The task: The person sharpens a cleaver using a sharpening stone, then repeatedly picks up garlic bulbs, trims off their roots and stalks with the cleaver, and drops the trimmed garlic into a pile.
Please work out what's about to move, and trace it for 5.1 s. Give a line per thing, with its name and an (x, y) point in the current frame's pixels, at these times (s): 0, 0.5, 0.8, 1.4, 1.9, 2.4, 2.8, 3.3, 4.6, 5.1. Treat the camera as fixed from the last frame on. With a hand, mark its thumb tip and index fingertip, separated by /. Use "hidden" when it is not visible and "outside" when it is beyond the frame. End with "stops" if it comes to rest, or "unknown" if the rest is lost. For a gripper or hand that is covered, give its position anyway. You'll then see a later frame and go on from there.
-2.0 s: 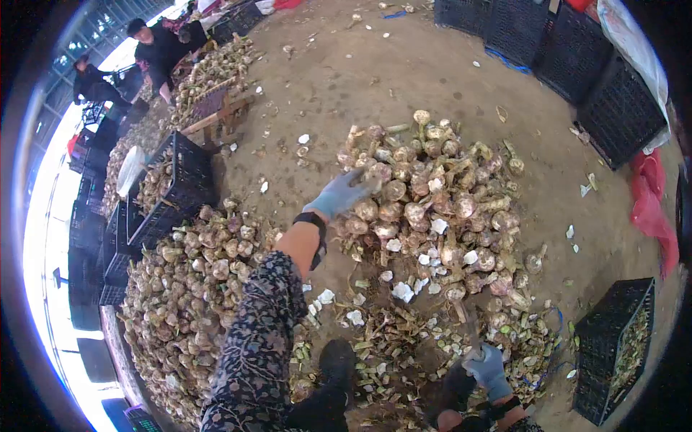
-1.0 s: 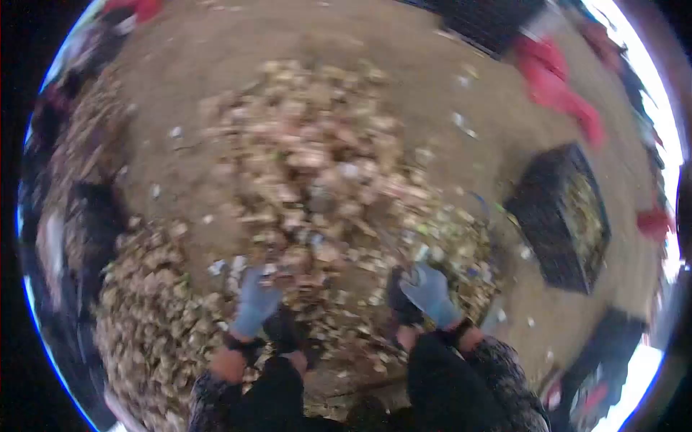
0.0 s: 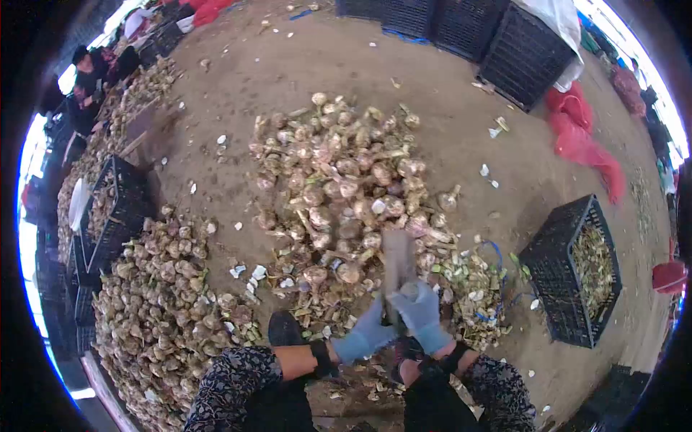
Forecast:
steel cleaver: (368, 303) (351, 310) (367, 289) (357, 303) (382, 311) (381, 288) (364, 315) (362, 312) (369, 310) (365, 287)
gray sharpening stone: (398, 275) (349, 297) (349, 303) (362, 304) (355, 295) (355, 311) (356, 295) (356, 294) (342, 283) (354, 298)
left hand: (402, 328)/(388, 291) (337, 334)/(351, 308) (339, 332)/(358, 320) (345, 336)/(361, 315) (339, 329)/(356, 310) (348, 333)/(364, 318) (343, 331)/(358, 316) (342, 330)/(357, 314) (322, 317)/(342, 298) (333, 329)/(353, 305)
right hand: (399, 294)/(406, 289) (381, 320)/(385, 315) (384, 321)/(386, 314) (387, 317)/(390, 310) (401, 332)/(404, 325) (397, 314)/(403, 308) (386, 333)/(390, 325) (383, 329)/(387, 324) (387, 326)/(390, 324) (379, 309)/(381, 309)

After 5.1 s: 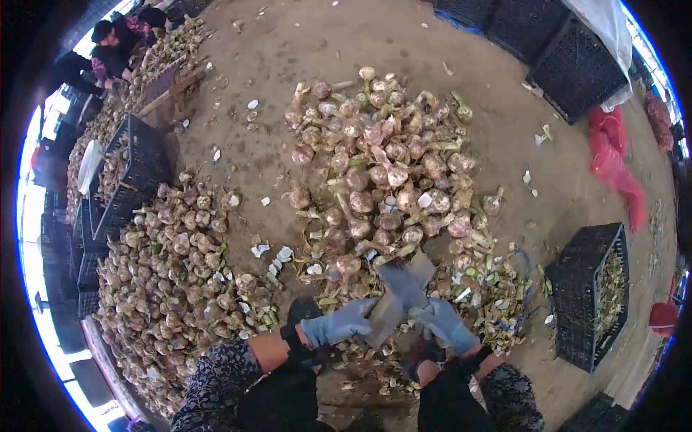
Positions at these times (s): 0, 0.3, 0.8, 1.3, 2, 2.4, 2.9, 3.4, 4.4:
steel cleaver: (402, 285) (417, 285) (406, 292) (411, 305) (478, 252) (529, 276) (528, 234) (525, 225) (428, 250)
gray sharpening stone: (397, 301) (388, 287) (396, 291) (399, 289) (422, 302) (490, 311) (509, 309) stops
left hand: (372, 333)/(391, 305) (367, 324)/(381, 294) (377, 325)/(389, 293) (372, 326)/(383, 295) (401, 337)/(409, 307) (468, 338)/(470, 318) (447, 262)/(466, 252) (425, 276)/(445, 265) (289, 316)/(284, 284)
right hand: (414, 311)/(415, 310) (428, 307)/(428, 308) (420, 316)/(420, 314) (424, 327)/(427, 326) (464, 290)/(463, 285) (503, 307)/(504, 301) (516, 270)/(520, 259) (505, 256)/(502, 247) (416, 282)/(416, 273)

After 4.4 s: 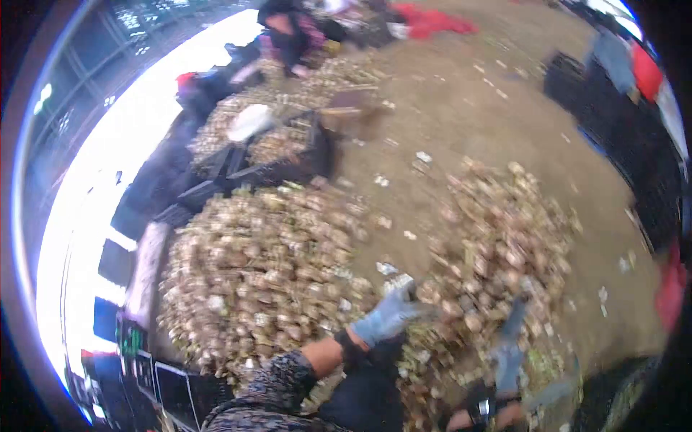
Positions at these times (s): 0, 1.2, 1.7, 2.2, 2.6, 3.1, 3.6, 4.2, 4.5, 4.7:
steel cleaver: (514, 321) (527, 304) (512, 318) (456, 335) (449, 340) (523, 330) (476, 346) (495, 329) (469, 330) (451, 337)
garlic bulb: hidden hidden (471, 306) (468, 324) (461, 332) (473, 329) (449, 331) hidden hidden hidden
garlic bulb: hidden hidden hidden hidden hidden hidden hidden (442, 293) (452, 317) (461, 330)
left hand: (424, 307)/(432, 285) (455, 331)/(455, 319) (477, 318)/(463, 307) (465, 336)/(471, 321) (460, 323)/(470, 344) (475, 348)/(481, 317) (450, 354)/(464, 354) (434, 317)/(448, 307) (450, 327)/(455, 314) (458, 335)/(462, 329)
right hand: (493, 342)/(497, 336) (502, 335)/(508, 329) (492, 345)/(500, 341) (470, 358)/(479, 347) (463, 363)/(473, 350) (519, 355)/(523, 353) (490, 366)/(493, 361) (490, 354)/(497, 350) (475, 355)/(483, 348) (468, 359)/(475, 350)

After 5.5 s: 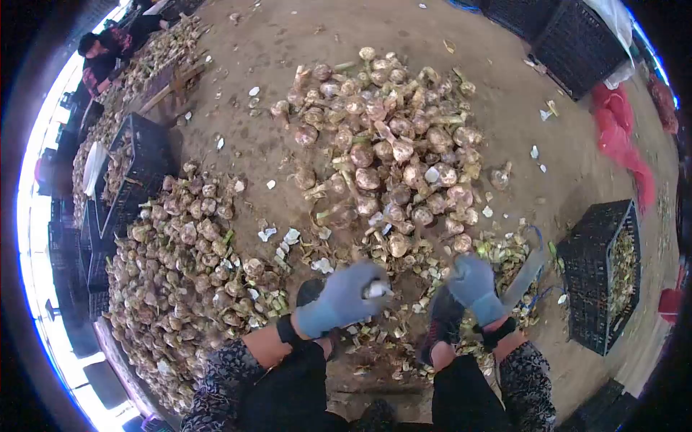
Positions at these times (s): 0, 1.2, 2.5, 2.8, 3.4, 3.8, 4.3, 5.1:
steel cleaver: (437, 257) (424, 254) (406, 251) (401, 271) (418, 249) (389, 260) (369, 279) (388, 288)
garlic bulb: hidden (335, 215) (372, 277) (358, 284) hidden hidden hidden hidden
garlic bulb: (305, 179) (305, 179) (305, 179) (305, 179) (304, 179) (307, 229) (365, 259) (374, 278)
left hand: (387, 300)/(383, 277) (341, 231)/(333, 208) (379, 293)/(386, 265) (356, 302)/(375, 291) (305, 198)/(309, 177) (319, 234)/(305, 217) (359, 250)/(371, 258) (383, 299)/(384, 278)
right hand: (451, 274)/(455, 267) (430, 281)/(439, 277) (431, 276)/(437, 272) (429, 286)/(431, 280) (434, 276)/(438, 262) (410, 287)/(417, 278) (401, 298)/(406, 284) (416, 299)/(418, 281)

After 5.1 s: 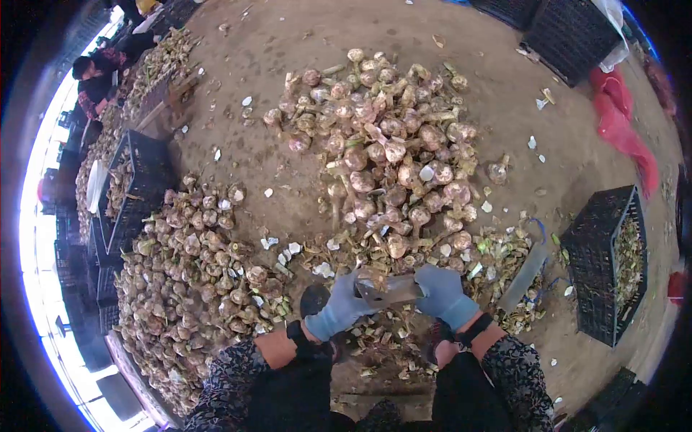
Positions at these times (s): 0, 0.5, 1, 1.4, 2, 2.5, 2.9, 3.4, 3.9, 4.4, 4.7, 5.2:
steel cleaver: (387, 291) (378, 270) (449, 247) (431, 244) (370, 283) (408, 256) (389, 261) (455, 248) (443, 245) (449, 232) (455, 237) (437, 250)
garlic bulb: (372, 281) (367, 287) (226, 228) hidden hidden hidden hidden hidden hidden hidden hidden hidden
garlic bulb: hidden hidden (363, 209) (352, 199) (379, 266) (373, 286) (378, 286) (234, 237) hidden hidden hidden hidden
garlic bulb: hidden hidden hidden hidden hidden hidden hidden (383, 200) (380, 214) (374, 228) (387, 211) (410, 239)
left hand: (380, 302)/(381, 281) (369, 313)/(381, 290) (241, 254)/(234, 233) (364, 204)/(345, 196) (376, 265)/(385, 250) (388, 298)/(382, 270) (384, 307)/(387, 287) (257, 247)/(238, 225) (382, 228)/(376, 217) (381, 208)/(393, 203) (396, 231)/(397, 224) (401, 264)/(404, 243)
right hand: (416, 300)/(416, 281) (412, 286)/(416, 277) (455, 279)/(461, 264) (434, 279)/(442, 269) (402, 300)/(408, 287) (430, 283)/(434, 274) (422, 283)/(426, 276) (453, 282)/(458, 275) (443, 282)/(450, 274) (441, 272)/(448, 265) (447, 274)/(453, 267) (437, 275)/(447, 264)

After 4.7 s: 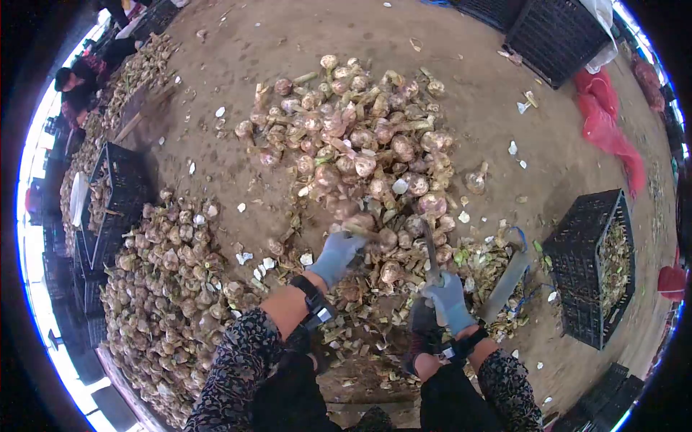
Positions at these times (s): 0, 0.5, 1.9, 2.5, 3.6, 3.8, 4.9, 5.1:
steel cleaver: (430, 251) (410, 265) (350, 315) (403, 259) (386, 252) (363, 285) (409, 250) (368, 271)
garlic bulb: (358, 228) (379, 259) (327, 312) (322, 323) (170, 248) stops
garlic bulb: hidden hidden hidden hidden (321, 306) (340, 291) (327, 312) (332, 303)
left hand: (368, 247)/(370, 238) (373, 282)/(375, 260) (340, 324)/(339, 299) (348, 333)/(331, 293) (319, 292)/(327, 280) (334, 276)/(344, 264) (344, 332)/(334, 295) (341, 323)/(344, 296)
right hand: (423, 288)/(428, 281) (411, 291)/(422, 279) (375, 322)/(375, 305) (416, 292)/(423, 286) (385, 280)/(392, 273) (359, 309)/(369, 301) (424, 285)/(426, 277) (392, 295)/(395, 285)

